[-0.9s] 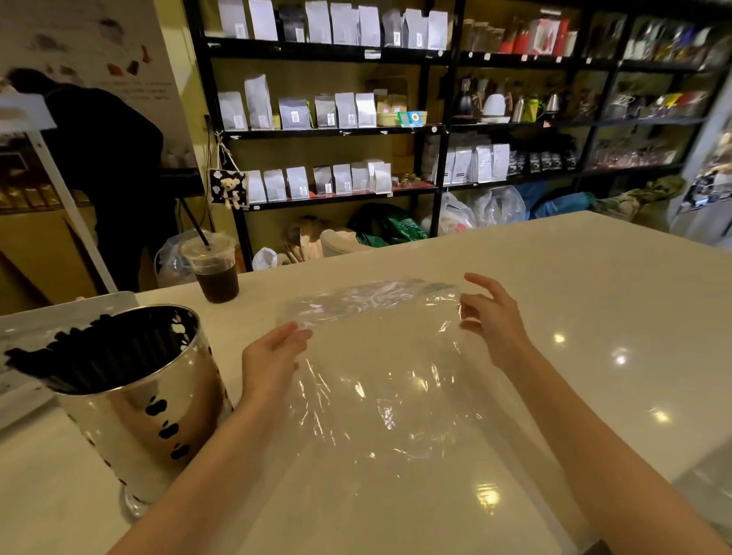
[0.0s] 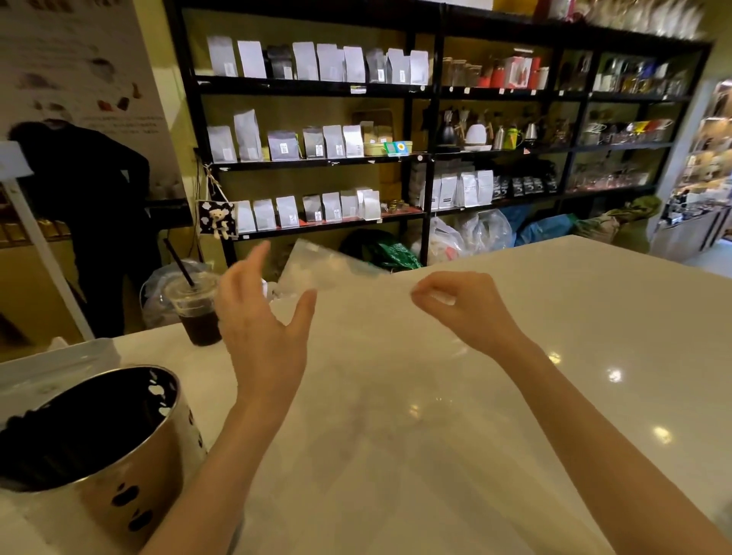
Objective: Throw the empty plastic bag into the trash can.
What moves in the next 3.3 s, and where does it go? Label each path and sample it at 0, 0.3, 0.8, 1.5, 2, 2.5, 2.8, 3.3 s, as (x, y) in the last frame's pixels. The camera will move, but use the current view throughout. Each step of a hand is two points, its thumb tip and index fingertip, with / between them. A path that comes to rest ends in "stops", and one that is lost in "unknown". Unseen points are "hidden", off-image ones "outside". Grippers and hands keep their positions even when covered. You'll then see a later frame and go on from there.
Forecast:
clear plastic bag: (366, 338) (387, 306) (393, 344) (416, 407) outside outside outside outside
left hand: (310, 283)/(269, 243) (344, 291)/(340, 303) (331, 319)/(312, 280) (356, 375)/(351, 370) unknown
right hand: (413, 294)/(410, 291) (442, 275)/(433, 270) (446, 311)/(430, 280) (475, 365)/(471, 353) outside outside outside outside

